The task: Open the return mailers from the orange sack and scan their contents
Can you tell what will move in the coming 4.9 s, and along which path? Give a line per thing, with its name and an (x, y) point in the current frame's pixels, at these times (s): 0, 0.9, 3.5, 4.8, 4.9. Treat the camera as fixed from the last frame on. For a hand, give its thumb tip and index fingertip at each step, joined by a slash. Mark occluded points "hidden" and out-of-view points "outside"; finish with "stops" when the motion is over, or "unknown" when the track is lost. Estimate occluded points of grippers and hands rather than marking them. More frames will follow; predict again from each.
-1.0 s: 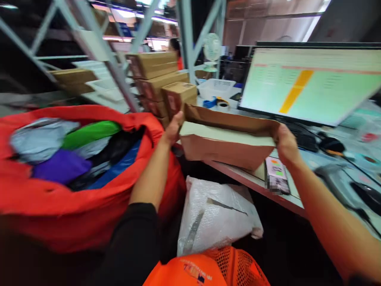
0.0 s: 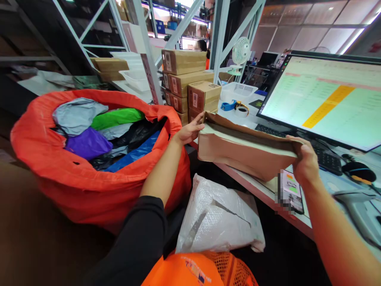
pale green cardboard box: (247, 149) (238, 153) (201, 224) (203, 214) (212, 220)
white bubble mailer: (220, 216) (220, 216) (220, 216) (259, 250) (263, 252)
left hand: (206, 127)/(211, 113) (205, 144)/(203, 135) (173, 189)/(175, 199) (185, 198)/(188, 177) (201, 202)/(203, 181)
right hand: (303, 146)/(293, 140) (285, 160)/(286, 147) (236, 230)/(242, 218) outside outside

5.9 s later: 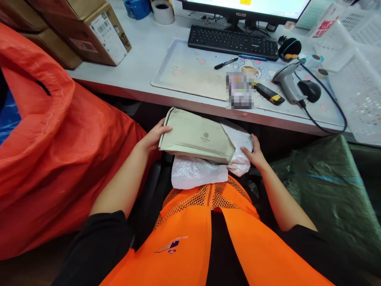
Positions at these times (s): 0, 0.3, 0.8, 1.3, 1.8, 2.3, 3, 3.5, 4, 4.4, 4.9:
pale green cardboard box: (196, 137) (203, 142) (221, 157) (219, 152) (218, 158) (214, 159) (209, 152) (214, 156) (221, 160) (188, 160) (186, 161)
white bubble mailer: (226, 160) (215, 174) (228, 195) (222, 191) (222, 191) (217, 193) (221, 184) (225, 185) (222, 179) (188, 182) (191, 156)
left hand: (174, 128)/(174, 119) (178, 130)/(181, 126) (204, 155)/(198, 140) (200, 157)/(203, 147) (192, 128)/(195, 129) (190, 130)/(189, 133) (185, 138)/(185, 146) (189, 147)/(184, 146) (196, 158)/(192, 165) (139, 159)/(138, 174) (168, 183)/(170, 177)
right hand: (241, 147)/(250, 134) (246, 150)/(255, 134) (214, 186)/(207, 150) (215, 180)/(207, 169) (206, 190)/(199, 180) (205, 191)/(195, 176) (197, 181)/(191, 165) (196, 181)/(191, 166) (201, 158)/(204, 151) (218, 174)/(214, 157) (227, 162)/(224, 154)

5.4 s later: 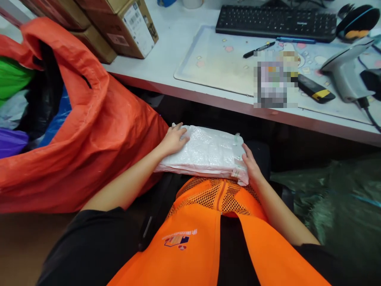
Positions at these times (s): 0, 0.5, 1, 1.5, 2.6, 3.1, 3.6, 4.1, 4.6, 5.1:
white bubble mailer: (205, 153) (201, 156) (197, 169) (186, 166) (182, 78) (178, 58) (181, 74) (197, 57) stops
yellow tape dispenser: (192, 3) (192, 3) (192, 3) (192, 3) (192, 3) outside outside (260, 26) (242, 160) (243, 174)
left hand: (188, 138)/(187, 134) (190, 141)/(188, 130) (183, 150)/(183, 147) (156, 155)/(153, 163) (155, 57)/(151, 75) (154, 67)/(154, 86) (149, 59)/(150, 78) (173, 70)/(177, 74) (214, 185)/(217, 176) (208, 180)/(196, 184)

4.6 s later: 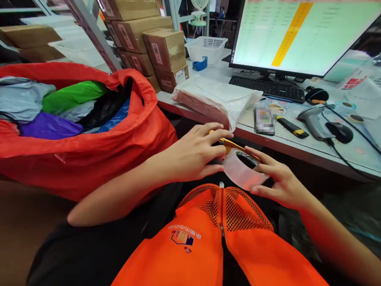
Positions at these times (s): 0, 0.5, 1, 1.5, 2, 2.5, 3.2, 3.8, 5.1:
yellow tape dispenser: (241, 163) (241, 177) (238, 179) (240, 184) (236, 194) (238, 196) (240, 199) (234, 208) hidden
left hand: (223, 164)/(225, 159) (218, 165)/(209, 167) (214, 163)/(206, 163) (215, 166)/(205, 164) (215, 175)/(207, 169) (212, 181)/(204, 177) (212, 183)/(203, 187) (211, 196)/(204, 197) (225, 105)/(228, 120)
right hand: (248, 189)/(245, 178) (251, 205)/(248, 193) (249, 205)/(246, 193) (253, 213)/(248, 198) (257, 226)/(247, 211) (260, 224)/(252, 212) (272, 234)/(261, 222) (240, 200)/(222, 197) unknown

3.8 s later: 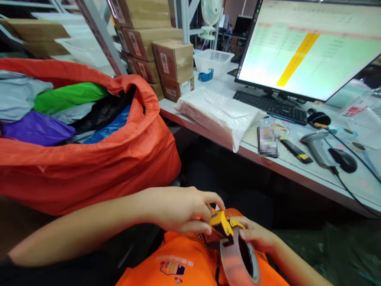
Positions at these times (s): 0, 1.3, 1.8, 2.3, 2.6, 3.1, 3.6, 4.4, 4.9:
yellow tape dispenser: (235, 248) hidden hidden (286, 132) (290, 105) (280, 100) (247, 94) (214, 89) (209, 91)
left hand: (211, 235)/(202, 234) (233, 130)/(234, 143) (233, 111)/(234, 109) (220, 117)/(220, 112) (216, 109)/(220, 108) (214, 109)/(216, 111) (212, 111)/(210, 116) (195, 68)/(198, 78) (192, 84)/(193, 88)

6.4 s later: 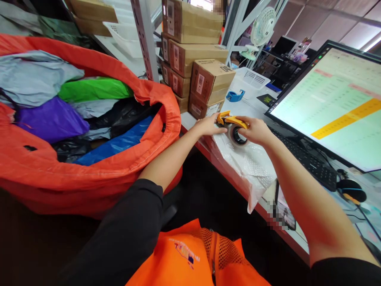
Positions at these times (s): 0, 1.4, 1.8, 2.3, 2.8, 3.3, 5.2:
yellow tape dispenser: (235, 129) (323, 208) (329, 227) (307, 239) (270, 209) (281, 258) (372, 240)
left hand: (226, 133)/(220, 113) (227, 138)/(228, 126) (226, 139)/(229, 130) (230, 140)/(227, 127) (227, 141)/(227, 128) (233, 129)/(226, 116) (229, 119)/(219, 117)
right hand: (240, 130)/(236, 118) (335, 218)/(323, 192) (341, 242)/(330, 213) (322, 257)/(309, 223) (272, 212)/(266, 198) (284, 256)/(265, 230) outside

